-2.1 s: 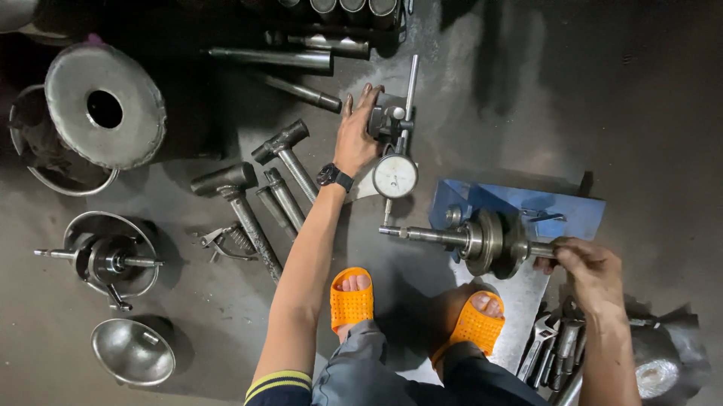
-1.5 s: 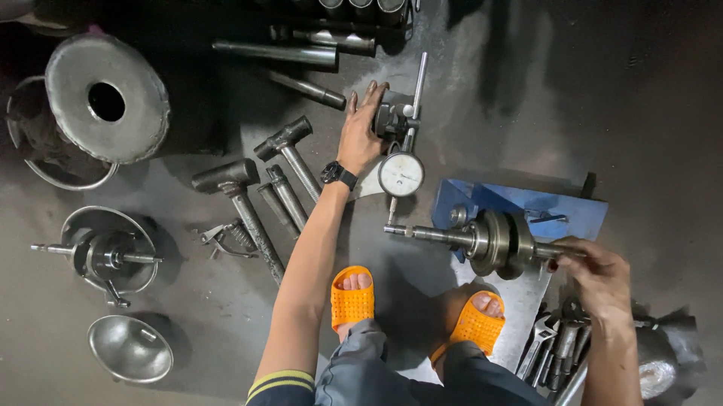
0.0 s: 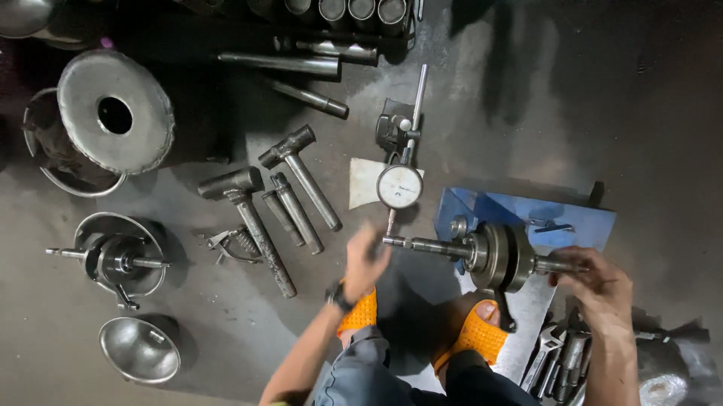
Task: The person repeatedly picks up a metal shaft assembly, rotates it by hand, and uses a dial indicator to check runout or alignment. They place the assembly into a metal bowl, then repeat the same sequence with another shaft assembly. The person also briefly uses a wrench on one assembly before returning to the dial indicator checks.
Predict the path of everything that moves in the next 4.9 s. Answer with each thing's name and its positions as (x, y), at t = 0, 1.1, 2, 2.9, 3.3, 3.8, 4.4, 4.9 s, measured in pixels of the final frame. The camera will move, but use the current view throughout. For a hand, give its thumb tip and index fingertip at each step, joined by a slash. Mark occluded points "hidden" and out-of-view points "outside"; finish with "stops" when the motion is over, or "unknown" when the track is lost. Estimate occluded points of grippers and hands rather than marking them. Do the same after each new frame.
steel crankshaft with connecting rod: (499, 257) (499, 256) (497, 252) (225, 356) (226, 342) stops
short ribbed metal punch: (246, 242) (246, 242) (246, 242) (246, 242) (246, 242) (246, 242) (276, 322) (249, 371)
left hand: (386, 243)/(388, 232) (401, 302)/(405, 287) (442, 256)/(441, 252) (214, 394)/(204, 393) (222, 364)/(214, 359) (208, 377)/(206, 364) (213, 357)/(230, 365) outside
right hand: (561, 280)/(558, 258) (559, 283)/(566, 256) (547, 264)/(551, 252) (239, 335)/(229, 334) (235, 331)/(213, 326) (233, 308)/(237, 299) (209, 298)/(211, 281) (280, 237)/(296, 227)

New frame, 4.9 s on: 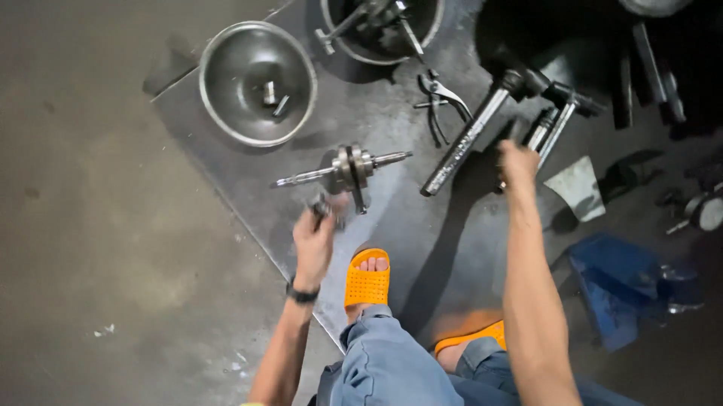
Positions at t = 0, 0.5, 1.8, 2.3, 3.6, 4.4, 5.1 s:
steel crankshaft with connecting rod: (352, 167) (352, 167) (351, 175) (544, 283) (691, 317) (618, 307) (648, 310)
short ribbed metal punch: (321, 210) (363, 167) (483, 168) stops
dark tapered metal rod: (512, 141) (416, 161) (500, 168) stops
left hand: (335, 213)/(337, 205) (360, 178)/(355, 159) (311, 192)/(315, 184) (500, 278)/(505, 236) (685, 286)/(682, 288) (628, 292)/(630, 285) (608, 299)/(612, 296)
right hand: (501, 145)/(511, 151) (430, 181)/(418, 184) (397, 175)/(393, 151) (619, 319)/(613, 309) (720, 343)/outside (670, 349)/(661, 345) (709, 357)/(684, 342)

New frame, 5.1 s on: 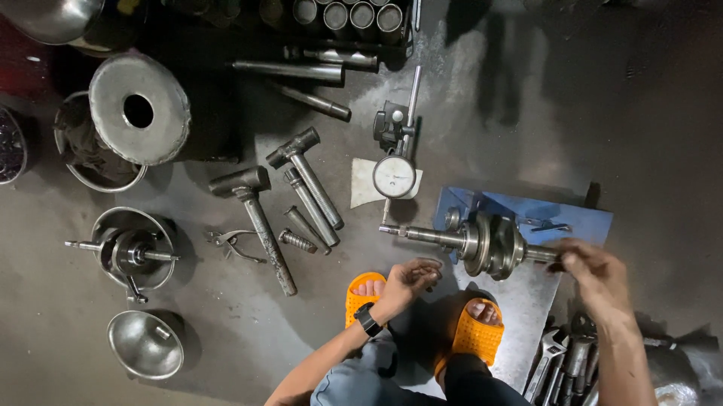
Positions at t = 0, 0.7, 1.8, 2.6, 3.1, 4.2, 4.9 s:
steel crankshaft with connecting rod: (491, 245) (493, 245) (499, 263) (625, 360) outside (553, 317) (490, 255)
left hand: (434, 278)/(441, 268) (433, 272)/(440, 264) (438, 249)/(442, 247) outside (445, 165)/(454, 153) (496, 320)/(491, 304) (444, 254)/(444, 257)
right hand: (563, 257)/(551, 246) (546, 276)/(554, 239) (553, 279)/(551, 269) (667, 379)/(641, 339) outside (602, 361)/(615, 311) (531, 269)/(537, 261)

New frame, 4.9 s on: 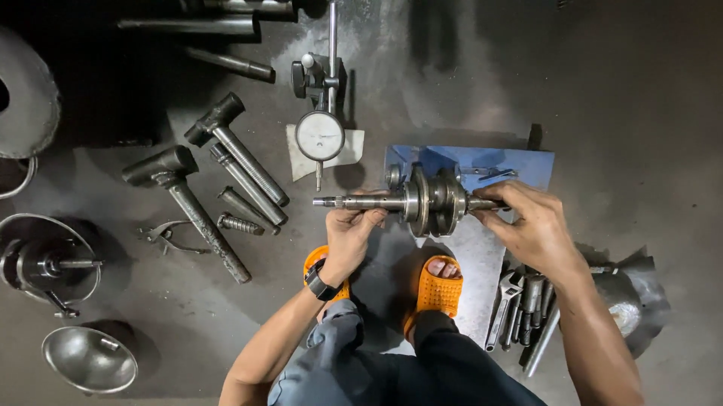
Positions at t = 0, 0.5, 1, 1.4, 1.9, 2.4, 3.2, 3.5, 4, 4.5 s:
steel crankshaft with connecting rod: (434, 202) (434, 199) (440, 202) (437, 201) (438, 204) (441, 209) (436, 203) (434, 200) (458, 237) (453, 243)
left hand: (387, 208)/(387, 210) (380, 213)/(377, 205) (378, 243)/(382, 233) (376, 237)/(381, 229) (375, 235)/(382, 228) (375, 228)/(381, 225) (375, 221)/(374, 220) (377, 203)/(377, 194) (309, 269)/(315, 250) (432, 286)/(463, 222)
right hand: (476, 210)/(480, 200) (488, 212)/(491, 180) (503, 202)/(503, 194) (494, 219)/(498, 188) (497, 215)/(499, 195) (498, 212)/(497, 201) (488, 217)/(489, 195) (464, 180)/(441, 143) (449, 270)/(456, 260) outside/(420, 397)

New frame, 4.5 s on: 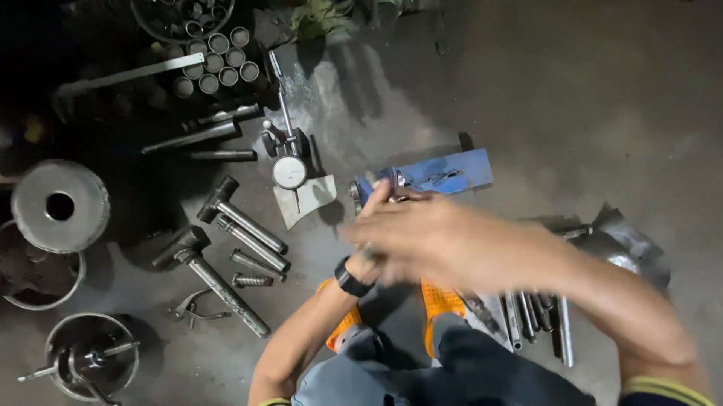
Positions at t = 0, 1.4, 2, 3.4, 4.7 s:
steel crankshaft with connecting rod: (393, 203) (384, 191) (384, 195) (385, 198) (394, 207)
dial indicator on magnetic stand: (289, 173) (289, 173) (289, 173) (289, 173) (332, 168)
left hand: (384, 233)/(400, 191) (356, 205)/(351, 201) (361, 206)/(347, 180) (350, 214)/(336, 190) (324, 147)/(302, 117)
right hand: (389, 281)/(350, 243) (418, 187)/(410, 179) (452, 175)/(455, 190) (455, 190)/(453, 176) (458, 186)/(456, 182)

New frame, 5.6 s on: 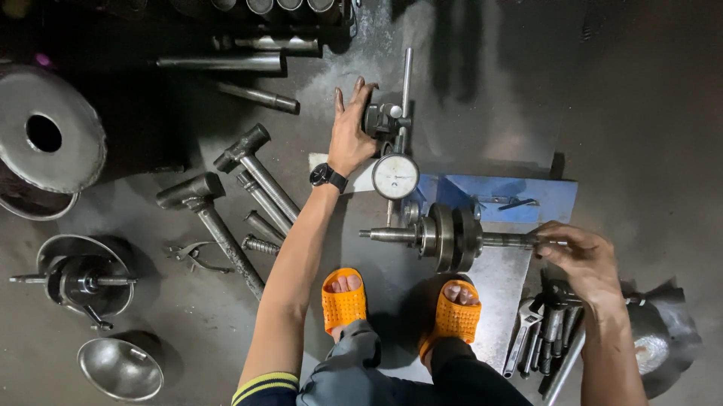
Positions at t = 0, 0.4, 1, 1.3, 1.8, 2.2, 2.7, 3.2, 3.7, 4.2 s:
steel crankshaft with connecting rod: (450, 237) (450, 236) (449, 235) (450, 235) (459, 270) (611, 399) (719, 387) outside outside (472, 283)
left hand: (375, 134)/(371, 84) (369, 138)/(371, 84) (387, 155)/(355, 94) (372, 225)/(366, 213) (403, 265)/(404, 258) outside (445, 200)/(456, 183) (453, 230)/(464, 220) (631, 392)/(621, 366) (425, 296)/(420, 289)
right hand: (541, 255)/(541, 236) (558, 246)/(535, 233) (554, 251)/(538, 228) (556, 245)/(540, 221) (521, 292)/(523, 277) (601, 373)/(587, 283) outside/(712, 405) outside outside (515, 288)/(511, 280)

